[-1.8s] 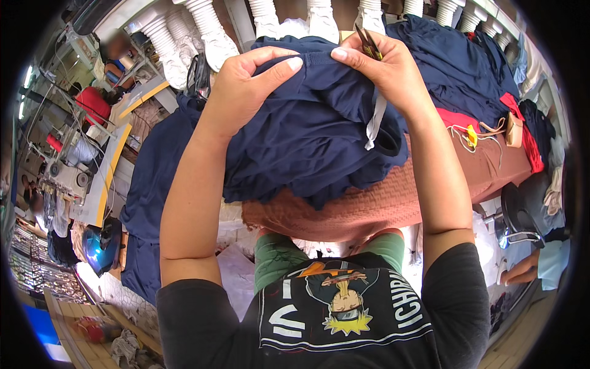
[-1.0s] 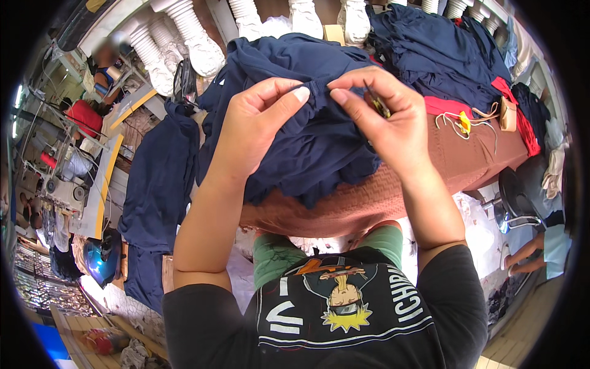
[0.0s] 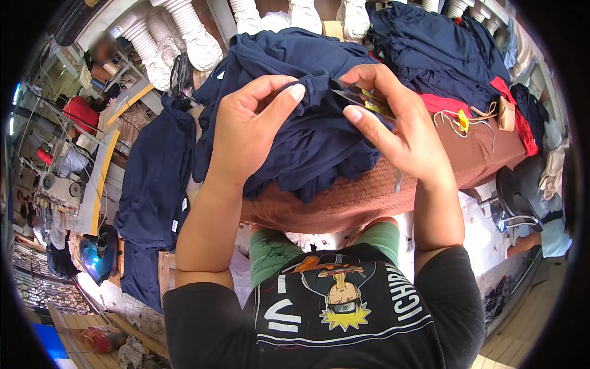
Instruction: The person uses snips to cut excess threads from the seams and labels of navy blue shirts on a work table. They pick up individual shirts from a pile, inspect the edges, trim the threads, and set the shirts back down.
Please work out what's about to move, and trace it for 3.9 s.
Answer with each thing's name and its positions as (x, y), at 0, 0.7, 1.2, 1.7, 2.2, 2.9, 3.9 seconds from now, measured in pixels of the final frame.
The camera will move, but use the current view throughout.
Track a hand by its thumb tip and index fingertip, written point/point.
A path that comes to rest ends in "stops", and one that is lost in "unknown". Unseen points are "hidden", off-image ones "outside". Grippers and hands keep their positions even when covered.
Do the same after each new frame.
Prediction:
thread snips with yellow-green handle: (363, 101) (359, 89) (370, 89) hidden hidden (395, 115) hidden
navy blue shirt: (304, 125) (304, 126) (316, 119) (316, 119) (316, 119) (278, 99) (245, 90)
left hand: (300, 88)/(303, 85) (302, 96)/(304, 92) (296, 89)/(297, 79) (276, 104)/(276, 87) (375, 101)/(364, 96) (192, 49)/(203, 40) (147, 77)/(167, 73)
right hand: (344, 111)/(355, 91) (349, 99)/(351, 81) (357, 100)/(361, 81) (445, 323)/(430, 358) (462, 326)/(443, 346) (363, 132)/(361, 88) (385, 13)/(393, 8)

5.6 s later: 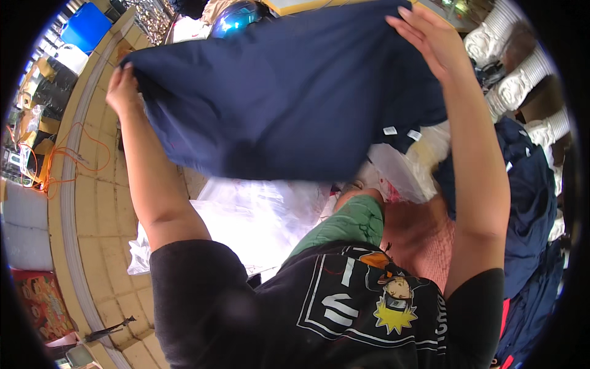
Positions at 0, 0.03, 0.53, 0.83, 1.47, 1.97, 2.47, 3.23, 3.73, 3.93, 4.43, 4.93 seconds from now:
thread snips with yellow-green handle: hidden hidden hidden hidden (478, 313) (478, 313) (502, 321) hidden (539, 303) (532, 305) (518, 308) (496, 326)
navy blue shirt: (281, 97) (275, 84) (395, 72) stops
navy blue shirt: (525, 184) (525, 184) (525, 184) (525, 184) (525, 184) (525, 184) (529, 226) hidden (541, 289) (533, 283) (513, 269) (507, 255)
left hand: (135, 63)/(130, 64) (125, 68)/(120, 69) (220, 151)/(211, 149) (287, 156)/(285, 145) (517, 225)/(531, 199) (553, 162)/(552, 131) unknown
right hand: (420, 20)/(415, 18) (403, 9)/(398, 7) (369, 79)/(364, 76) (497, 158)/(493, 142) (475, 314)/(479, 317) (478, 317)/(479, 315) (503, 324)/(505, 320) unknown

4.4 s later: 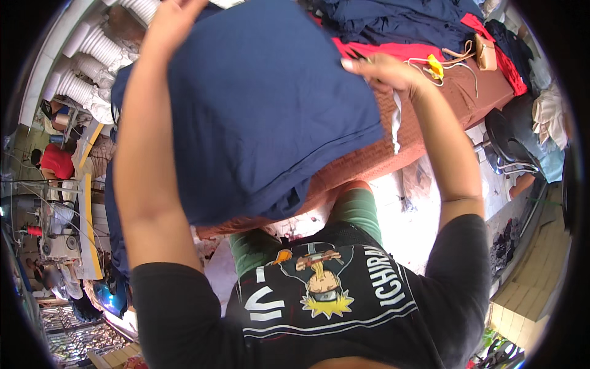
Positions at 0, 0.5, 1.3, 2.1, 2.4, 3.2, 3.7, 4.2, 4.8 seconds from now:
thread snips with yellow-green handle: (360, 58) (392, 93) (365, 119) (298, 131) (281, 113) (294, 153) (295, 147) (287, 146) (274, 149)
navy blue shirt: (267, 111) (257, 116) (220, 143) (220, 143) (220, 143) (236, 135) (233, 147) (234, 140) (221, 143)
left hand: outside (285, 179)/(287, 166) (155, 153)/(144, 144) (237, 154)/(230, 141) (259, 155)/(249, 137) (256, 164)/(254, 159) (237, 194)/(223, 192) (255, 157)/(248, 153) (252, 179)/(245, 179)
right hand: (345, 64)/(358, 80) (374, 95)/(365, 98) (324, 126)/(322, 108) (290, 143)/(283, 115) (277, 125)/(277, 109) (286, 162)/(283, 145) (284, 155)/(282, 142) (276, 154)/(278, 141) (270, 156)/(269, 143)

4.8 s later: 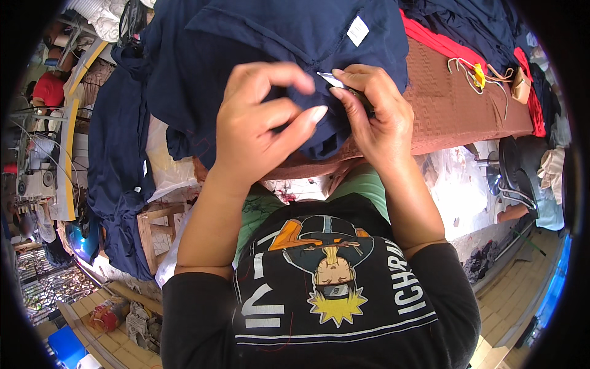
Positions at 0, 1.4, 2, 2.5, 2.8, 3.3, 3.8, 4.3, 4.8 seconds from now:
thread snips with yellow-green handle: (343, 87) (337, 74) (466, 79) (409, 58) (412, 58) (407, 58) (414, 65) (367, 55) (373, 34)
navy blue shirt: (295, 55) (295, 55) (311, 59) (338, 64) (342, 65) (342, 70) (331, 61) (328, 72) (330, 71)
left hand: (306, 115)/(301, 111) (297, 116)/(286, 126) outside (348, 33)/(362, 9) (342, 50)/(365, 26) (345, 43)/(344, 32) outside/(328, 72) (333, 35)/(345, 14) (342, 28)/(334, 21)
right hand: (334, 93)/(341, 77) (331, 82)/(339, 66) (424, 60)/(419, 52) (383, 45)/(379, 48) (386, 45)/(382, 47) (382, 48)/(378, 51) (389, 51)/(385, 55) (350, 52)/(355, 38) (351, 26)/(360, 21)

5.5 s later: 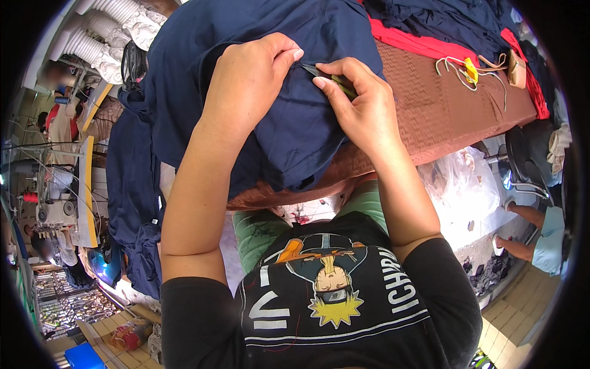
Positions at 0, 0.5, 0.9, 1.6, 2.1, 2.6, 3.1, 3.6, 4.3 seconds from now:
thread snips with yellow-green handle: (331, 78) (325, 78) (338, 78) (386, 110) hidden hidden hidden (277, 25) (456, 3)
navy blue shirt: (297, 106) (295, 108) (298, 107) (278, 120) (254, 126) (254, 126) (254, 126) (238, 102) (259, 59)
left hand: (295, 53)/(287, 50) (297, 55)/(287, 52) (293, 44)/(286, 44) (120, 300)/(185, 256) (83, 287)/(134, 269) (114, 237)/(153, 220) (256, 209)/(252, 202) (154, 139)/(158, 141) (162, 52)/(163, 46)
right hand: (317, 82)/(326, 72) (313, 81)/(321, 73) (321, 80)/(329, 71) (355, 98)/(338, 79) (329, 193)/(315, 195) (343, 217)/(329, 210) outside (257, 33)/(252, 14) (444, 2)/outside

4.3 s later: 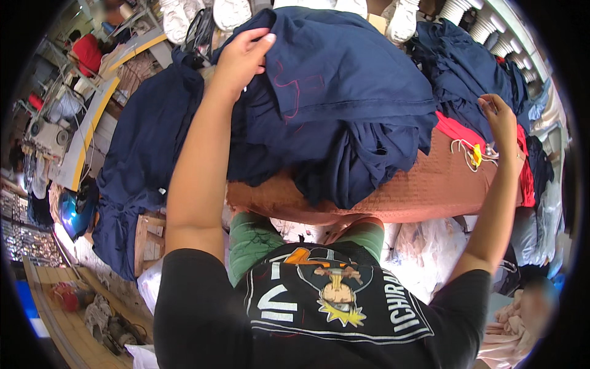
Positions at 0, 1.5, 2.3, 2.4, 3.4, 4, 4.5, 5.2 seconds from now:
thread snips with yellow-green handle: (491, 107) (327, 82) (325, 87) (331, 84) (462, 34) (407, 32) (346, 69) (348, 77)
navy blue shirt: (346, 92) (321, 119) (297, 123) (297, 123) (361, 101) (338, 104) (331, 117) (330, 120)
left hand: (275, 38)/(270, 33) (300, 120)/(289, 113) (245, 112)/(281, 117) (217, 117)/(271, 123) (299, 90)/(305, 71) (301, 84)/(308, 73) (311, 82)/(312, 78) (314, 94)/(313, 88)
right hand: (484, 104)/(487, 101) (320, 84)/(319, 75) (320, 94)/(318, 83) (323, 90)/(322, 78) (429, 35)/(420, 28) (372, 37)/(378, 32) (335, 76)/(337, 68) (335, 80)/(339, 71)

